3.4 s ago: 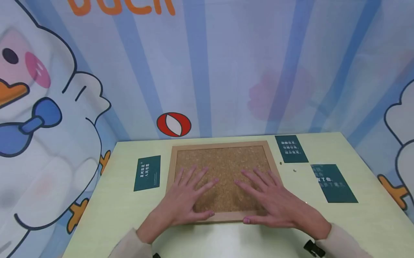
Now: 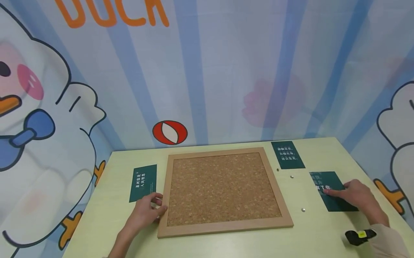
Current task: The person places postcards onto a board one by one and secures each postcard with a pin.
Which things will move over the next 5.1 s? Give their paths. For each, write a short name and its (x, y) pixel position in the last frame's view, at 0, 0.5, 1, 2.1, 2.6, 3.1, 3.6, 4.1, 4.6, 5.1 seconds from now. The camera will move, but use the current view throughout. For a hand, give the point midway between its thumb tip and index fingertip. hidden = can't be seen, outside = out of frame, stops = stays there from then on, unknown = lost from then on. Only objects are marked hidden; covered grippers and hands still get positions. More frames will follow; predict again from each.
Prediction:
green postcard with white and faded text: (333, 191) (333, 189) (314, 169) (240, 161) (214, 169) (195, 173) (187, 175) stops
right hand: (326, 187) (326, 180) (308, 158) (239, 153) (215, 160) (198, 165) (192, 164) (189, 165) (187, 168) (187, 170)

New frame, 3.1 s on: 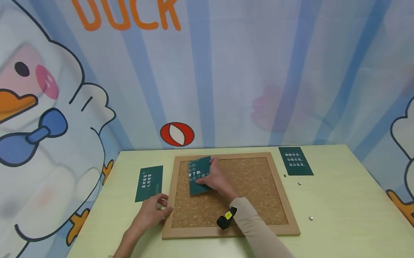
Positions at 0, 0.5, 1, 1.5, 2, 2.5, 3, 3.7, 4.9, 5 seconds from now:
green postcard with white and faded text: (201, 176) (193, 178) stops
left hand: (173, 198) (173, 198) (173, 198) (173, 198) (174, 197) (176, 185) (179, 180) stops
right hand: (203, 167) (198, 166) (194, 168) (193, 170) (193, 172) (193, 174) (194, 174) (205, 163) (278, 173) (278, 174)

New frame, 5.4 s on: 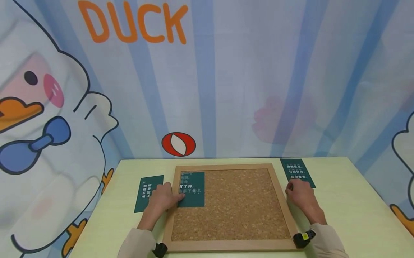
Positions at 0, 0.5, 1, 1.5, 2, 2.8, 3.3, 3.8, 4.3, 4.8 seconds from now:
small metal thumbtack: (287, 188) (279, 180) (245, 170) (219, 172) (203, 175) stops
right hand: (281, 186) (273, 177) (242, 168) (218, 169) (203, 171) (204, 170) stops

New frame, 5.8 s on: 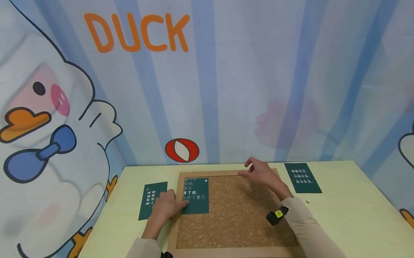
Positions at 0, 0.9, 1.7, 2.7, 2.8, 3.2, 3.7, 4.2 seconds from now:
green postcard with two lines of text: (152, 199) (152, 199) (152, 199) (156, 198) (156, 199) (157, 200) (161, 193) (193, 195)
left hand: (184, 196) (184, 196) (184, 196) (158, 192) (158, 193) (159, 193) (163, 187) (192, 191)
right hand: (239, 167) (281, 192) (280, 200) stops

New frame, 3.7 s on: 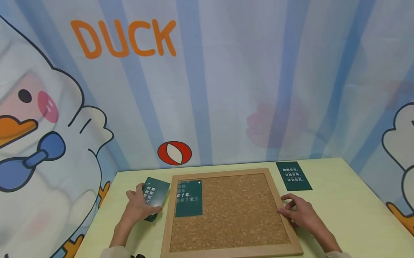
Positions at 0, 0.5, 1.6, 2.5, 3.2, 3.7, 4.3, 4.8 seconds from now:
green postcard with two lines of text: (154, 197) (186, 197) (231, 230) stops
left hand: (156, 191) (185, 193) (228, 226) (228, 227) (228, 235) (226, 241) stops
right hand: (274, 199) (274, 199) (274, 198) (274, 199) (274, 199) (274, 199) (292, 207) (297, 219)

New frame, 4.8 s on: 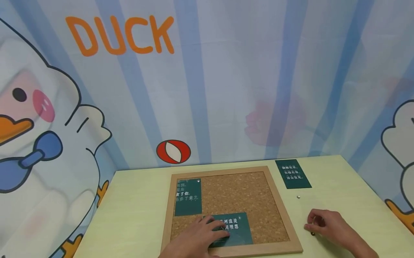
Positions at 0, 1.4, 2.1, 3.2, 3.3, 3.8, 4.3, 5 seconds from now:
small metal thumbtack: (312, 233) (262, 211) (246, 217) stops
right hand: (296, 217) (257, 205) (240, 209) (241, 208) (241, 208) (241, 207) (239, 205) (239, 204)

